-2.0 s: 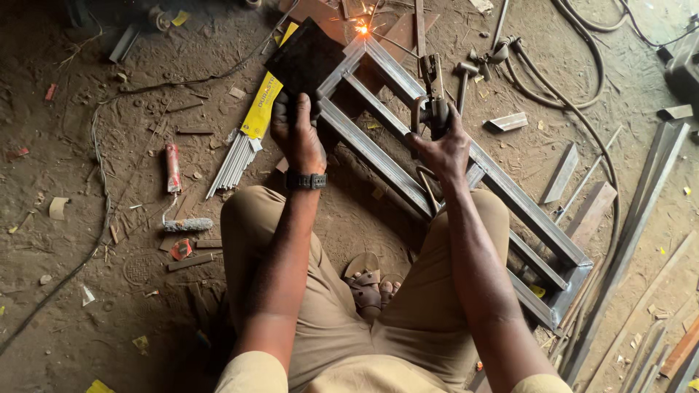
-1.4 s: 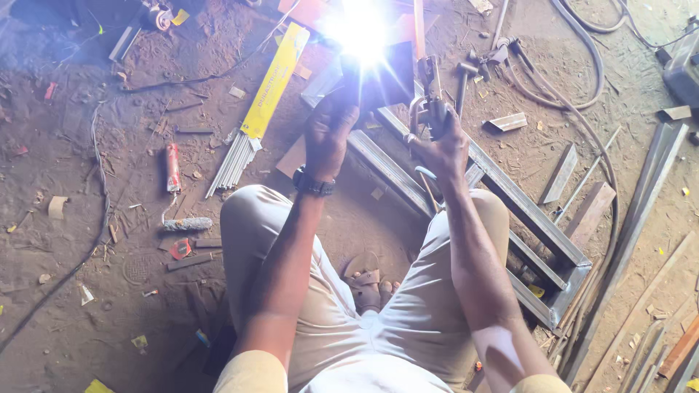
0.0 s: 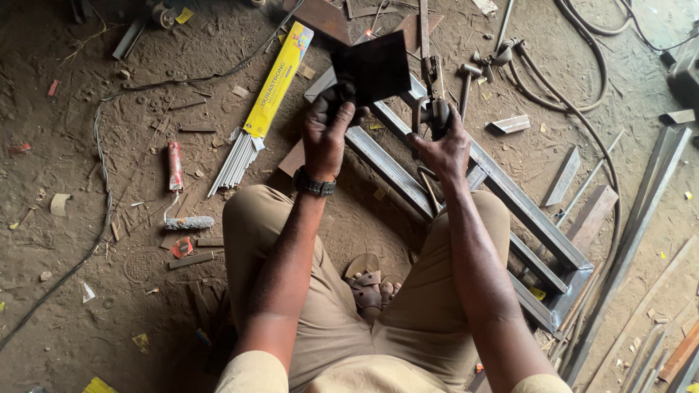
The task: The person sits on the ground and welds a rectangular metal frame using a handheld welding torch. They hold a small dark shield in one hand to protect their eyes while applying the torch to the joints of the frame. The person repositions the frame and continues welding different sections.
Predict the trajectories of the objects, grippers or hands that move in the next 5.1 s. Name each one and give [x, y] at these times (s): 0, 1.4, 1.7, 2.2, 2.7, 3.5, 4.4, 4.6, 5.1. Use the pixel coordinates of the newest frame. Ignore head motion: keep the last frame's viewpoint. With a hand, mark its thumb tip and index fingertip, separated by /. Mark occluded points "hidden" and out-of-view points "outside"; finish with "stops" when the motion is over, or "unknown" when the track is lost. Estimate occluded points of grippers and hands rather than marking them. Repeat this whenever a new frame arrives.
small dark welding shield: [371, 69] [318, 60] [361, 67] [370, 73] [372, 71] [305, 60] [370, 73] [368, 67] [311, 55]
left hand: [348, 103]/[352, 92] [313, 95]/[313, 85] [341, 98]/[345, 88] [348, 104]/[351, 93] [350, 104]/[347, 85] [302, 94]/[295, 84] [348, 103]/[350, 90] [345, 101]/[347, 87] [309, 92]/[301, 79]

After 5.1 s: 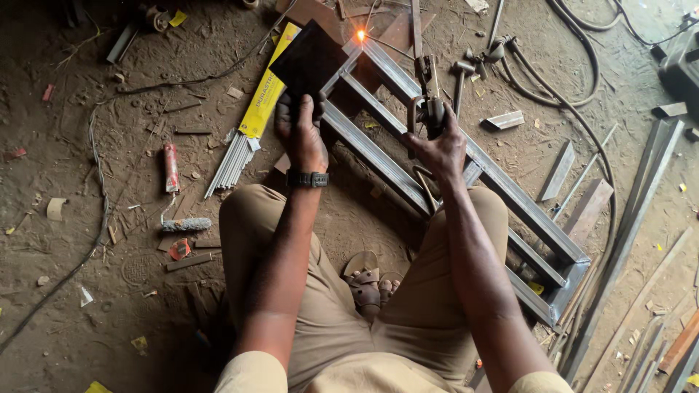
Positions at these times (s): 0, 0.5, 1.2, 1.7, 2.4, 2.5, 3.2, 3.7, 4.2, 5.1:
small dark welding shield: [308, 60] [370, 72] [372, 76] [316, 56] [370, 73] [370, 73] [334, 61] [329, 60] [369, 75] [318, 58]
left hand: [306, 97]/[298, 84] [346, 102]/[351, 92] [350, 107]/[351, 90] [310, 93]/[308, 83] [347, 102]/[350, 89] [348, 102]/[350, 90] [325, 96]/[327, 86] [319, 96]/[320, 87] [347, 105]/[349, 92] [308, 93]/[305, 83]

